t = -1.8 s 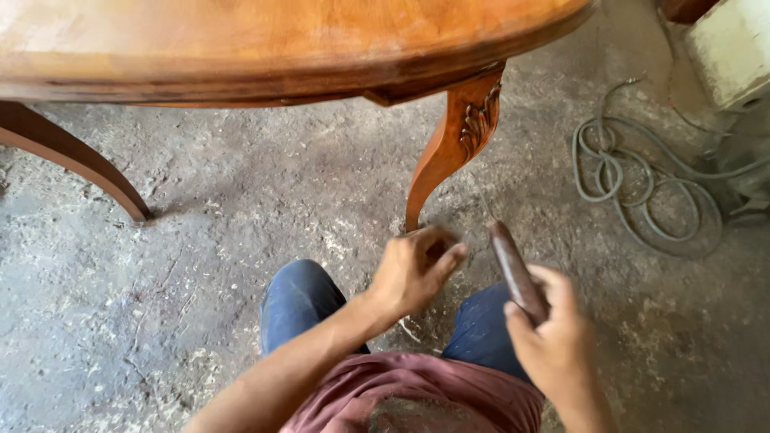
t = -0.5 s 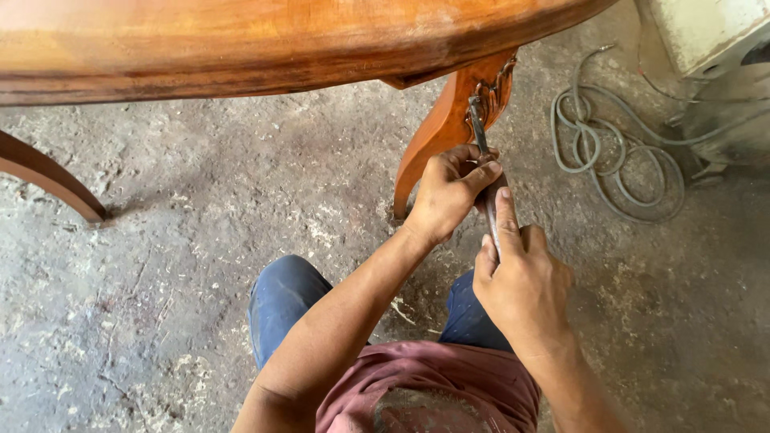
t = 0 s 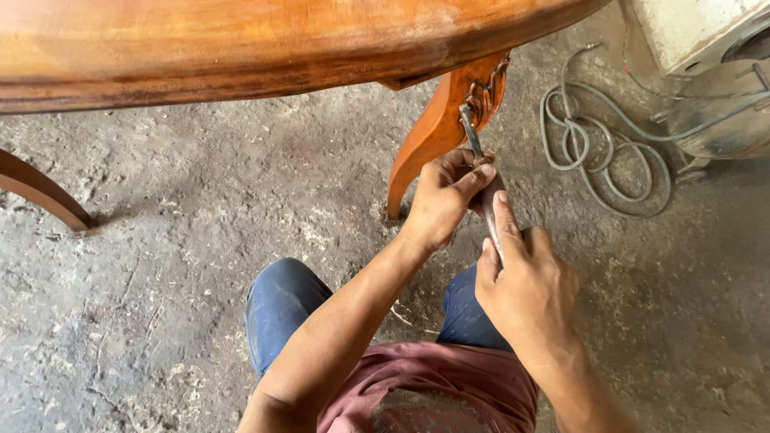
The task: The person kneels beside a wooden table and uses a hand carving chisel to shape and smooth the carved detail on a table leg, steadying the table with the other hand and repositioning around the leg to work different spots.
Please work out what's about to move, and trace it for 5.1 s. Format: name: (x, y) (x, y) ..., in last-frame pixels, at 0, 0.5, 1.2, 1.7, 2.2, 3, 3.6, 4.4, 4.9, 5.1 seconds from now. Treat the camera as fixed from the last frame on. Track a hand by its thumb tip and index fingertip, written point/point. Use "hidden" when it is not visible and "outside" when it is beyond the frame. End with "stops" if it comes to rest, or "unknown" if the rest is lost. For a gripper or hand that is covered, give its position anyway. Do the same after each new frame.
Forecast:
wood-handled carving chisel: (487, 183) (490, 181) (504, 183) (488, 183) (479, 177) (476, 170) (483, 181) (492, 194) (507, 196) (485, 208)
left hand: (488, 167)/(489, 170) (491, 167)/(491, 168) (506, 163)/(502, 171) (492, 166)/(493, 172) (480, 164)/(483, 170) (476, 157)/(474, 164) (490, 163)/(484, 173) (492, 168)/(489, 182) (521, 168)/(494, 183) (494, 169)/(472, 184)
right hand: (488, 248)/(502, 197) (496, 244)/(502, 196) (511, 243)/(521, 189) (490, 249)/(502, 198) (474, 247)/(491, 197) (474, 241)/(492, 192) (482, 246)/(499, 193) (493, 248)/(505, 199) (523, 239)/(525, 200) (499, 242)/(495, 203)

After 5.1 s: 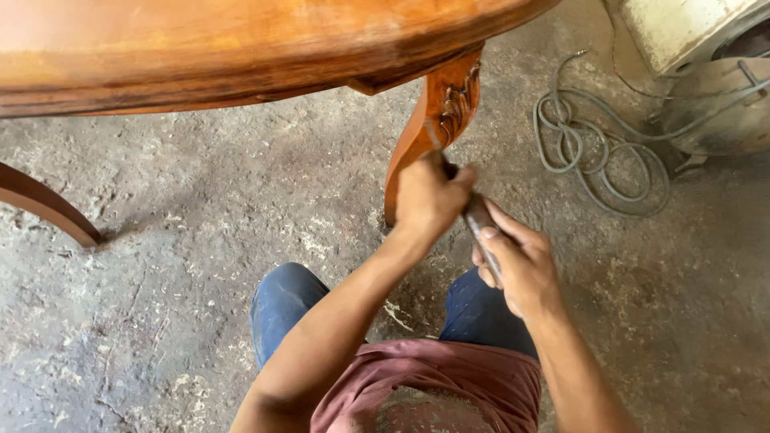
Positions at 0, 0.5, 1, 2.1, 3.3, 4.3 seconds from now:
wood-handled carving chisel: (468, 202) (477, 196) (441, 210) (471, 189) (457, 175) (463, 177)
left hand: (473, 165)/(455, 180) (486, 171)/(463, 177) (449, 177)/(435, 184) (353, 145)/(340, 134) (340, 23)/outside (317, 80)/(278, 38)
right hand: (483, 233)/(478, 197) (482, 236)/(494, 197) (441, 248)/(456, 210) (472, 224)/(480, 180) (455, 218)/(465, 167) (466, 221)/(472, 174)

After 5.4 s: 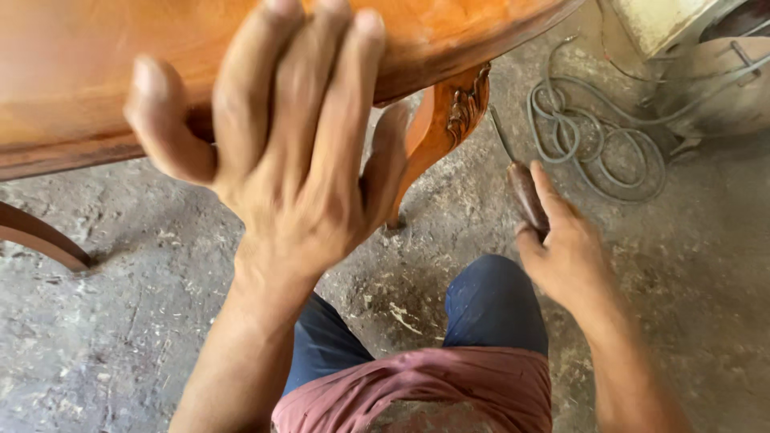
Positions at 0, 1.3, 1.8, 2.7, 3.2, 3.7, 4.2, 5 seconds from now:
wood-handled carving chisel: (520, 178) (498, 155) (506, 158) (517, 157) (516, 148) (519, 147) (514, 164) (562, 236)
left hand: (370, 127)/(343, 60) (496, 129)/(494, 149) (498, 125)/(496, 145) (505, 125)/(503, 143) (509, 114)/(505, 134) (509, 114)/(506, 134) (504, 120)/(499, 136) (469, 153)/(474, 160)
right hand: (517, 224)/(540, 150) (498, 212)/(515, 151) (515, 212)/(522, 151) (524, 204)/(532, 140) (522, 200)/(537, 138) (529, 200)/(540, 135) (527, 204)/(532, 150) (516, 236)/(543, 225)

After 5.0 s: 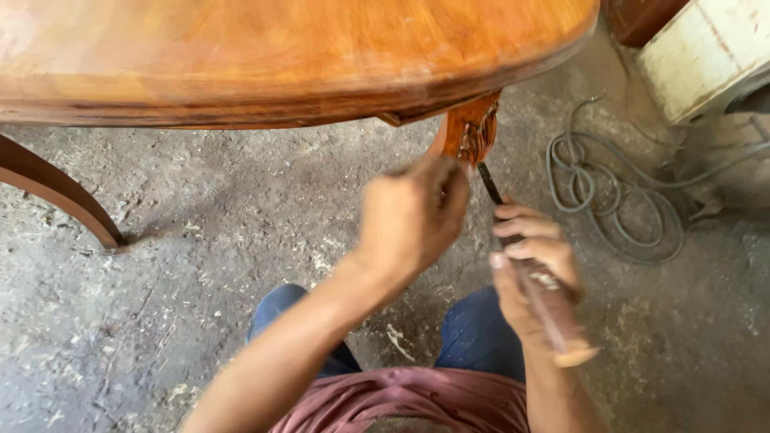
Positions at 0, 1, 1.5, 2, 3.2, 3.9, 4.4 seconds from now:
wood-handled carving chisel: (525, 255) (469, 204) (476, 198) (450, 237) (235, 151) (286, 126) (490, 223)
right hand: (484, 251)/(509, 243) (440, 195)/(456, 200) (440, 192)/(458, 194) (429, 237)/(443, 229) (311, 182)/(244, 137) (377, 136)/(295, 108) (517, 286)/(540, 226)

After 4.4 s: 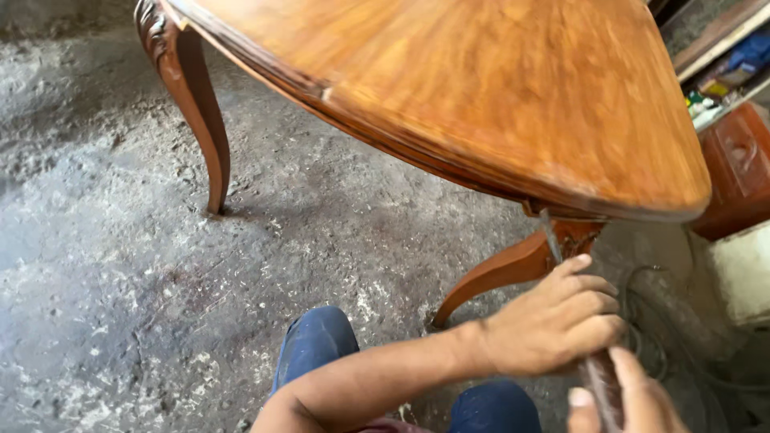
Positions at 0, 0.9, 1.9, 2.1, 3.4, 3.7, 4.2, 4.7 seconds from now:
wood-handled carving chisel: (582, 320) (464, 264) (422, 292) (486, 291) (362, 203) (259, 185) (483, 235) (339, 213)
left hand: (603, 340)/(618, 321) (474, 305)/(482, 279) (451, 304)/(478, 283) (512, 297)/(517, 283) (389, 215)/(385, 196) (311, 173)/(298, 158) (518, 237)/(513, 217) (382, 204)/(364, 190)
right hand: (584, 385)/(621, 341) (398, 299)/(466, 267) (594, 120)/(614, 116) (594, 128)/(613, 118) (594, 138)/(611, 120) (590, 134)/(610, 116) (600, 135)/(614, 115) (601, 136)/(618, 116)

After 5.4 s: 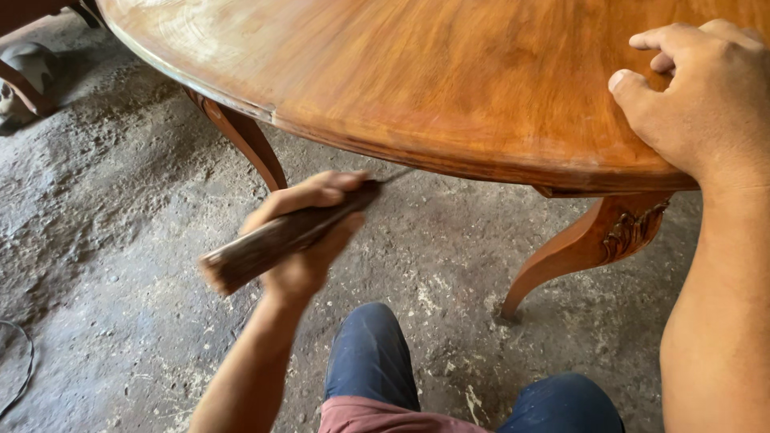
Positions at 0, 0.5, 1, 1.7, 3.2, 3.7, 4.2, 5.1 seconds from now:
wood-handled carving chisel: (315, 220) (355, 254) (353, 228) (395, 235) (135, 128) (73, 138) (71, 138) (137, 133)
left hand: (355, 220)/(335, 201) (393, 248)/(370, 231) (399, 226)/(376, 205) (432, 237)/(408, 217) (166, 133)/(139, 117) (95, 135)/(59, 128) (112, 132)/(53, 122) (178, 127)/(134, 120)

